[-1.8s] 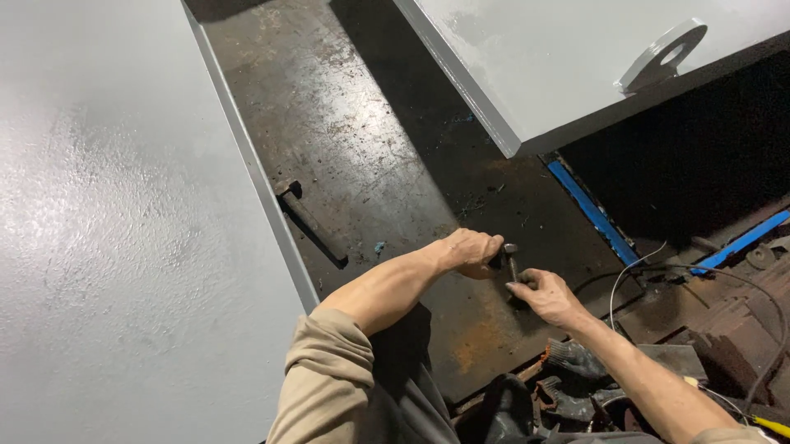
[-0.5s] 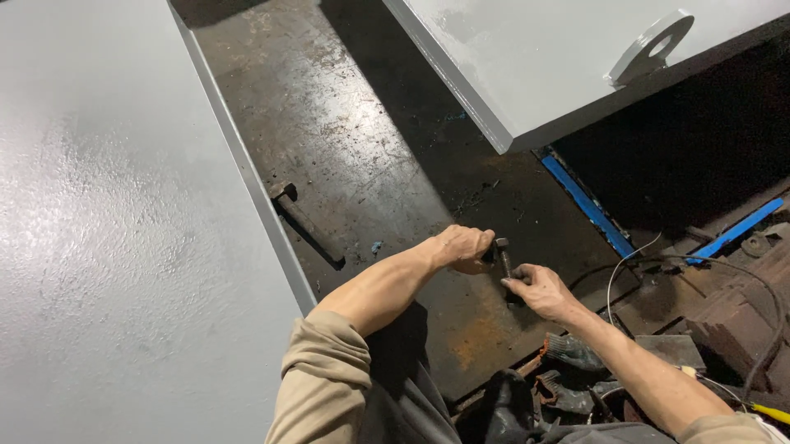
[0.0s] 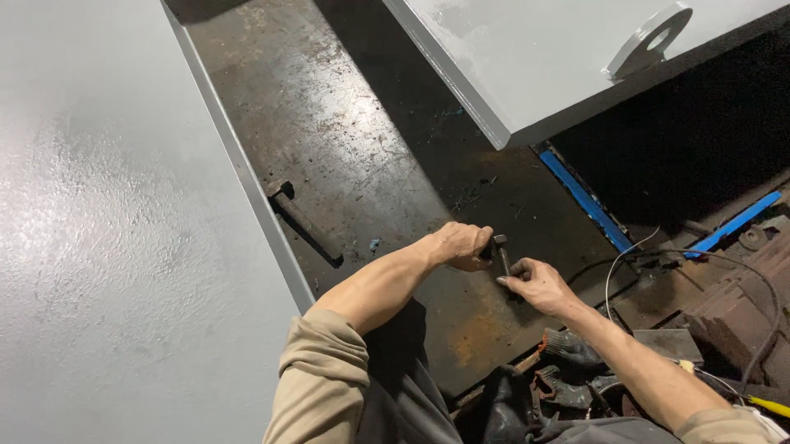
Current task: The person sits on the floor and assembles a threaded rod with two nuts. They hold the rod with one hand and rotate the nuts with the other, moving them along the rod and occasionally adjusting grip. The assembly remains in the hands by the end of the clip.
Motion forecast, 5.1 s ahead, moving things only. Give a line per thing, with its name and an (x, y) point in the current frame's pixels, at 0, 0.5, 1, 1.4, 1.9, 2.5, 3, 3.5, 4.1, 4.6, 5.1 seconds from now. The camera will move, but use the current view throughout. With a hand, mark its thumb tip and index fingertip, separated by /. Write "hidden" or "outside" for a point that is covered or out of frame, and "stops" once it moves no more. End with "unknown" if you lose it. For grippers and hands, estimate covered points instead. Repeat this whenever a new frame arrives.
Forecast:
dark threaded rod with nuts: (505, 261) (505, 263) (506, 265) (506, 261) (508, 263) (508, 261) (509, 257) (511, 252) (510, 254) (510, 233) (512, 230)
left hand: (488, 262)/(480, 241) (489, 262)/(479, 243) (486, 262)/(479, 243) (487, 262)/(480, 243) (489, 263)/(481, 243) (487, 261)/(481, 241) (491, 261)/(481, 238) (494, 257)/(498, 220) (496, 255)/(499, 225) (494, 236)/(492, 203) (491, 233)/(485, 201)
right hand: (503, 279)/(511, 278) (505, 279)/(512, 273) (507, 279)/(512, 274) (505, 277)/(514, 272) (505, 280)/(510, 283) (505, 279)/(519, 273) (507, 277)/(521, 277) (510, 276)/(528, 274) (506, 281)/(520, 274) (524, 253)/(522, 248) (535, 245)/(538, 238)

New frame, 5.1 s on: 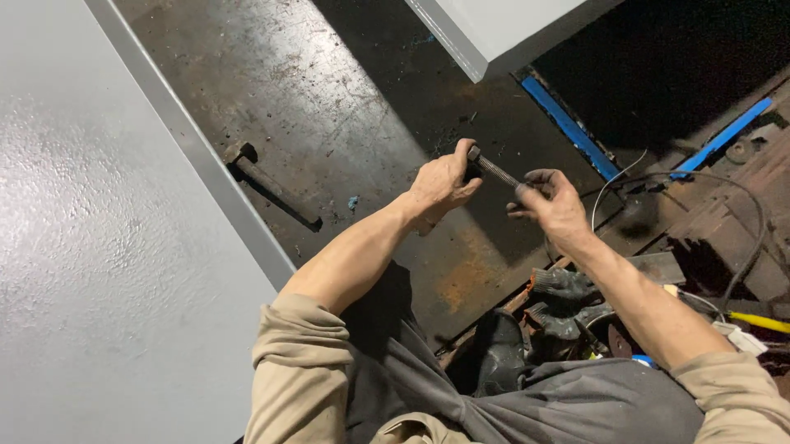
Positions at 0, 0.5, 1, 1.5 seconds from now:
dark threaded rod with nuts: (499, 173) (500, 175) (505, 187) (501, 188)
left hand: (477, 179)/(469, 144) (474, 182)/(468, 161) (470, 191)/(472, 181) (475, 197)/(475, 183)
right hand: (524, 188)/(526, 180) (535, 180)/(527, 182) (531, 179)/(522, 193) (511, 205)/(521, 173)

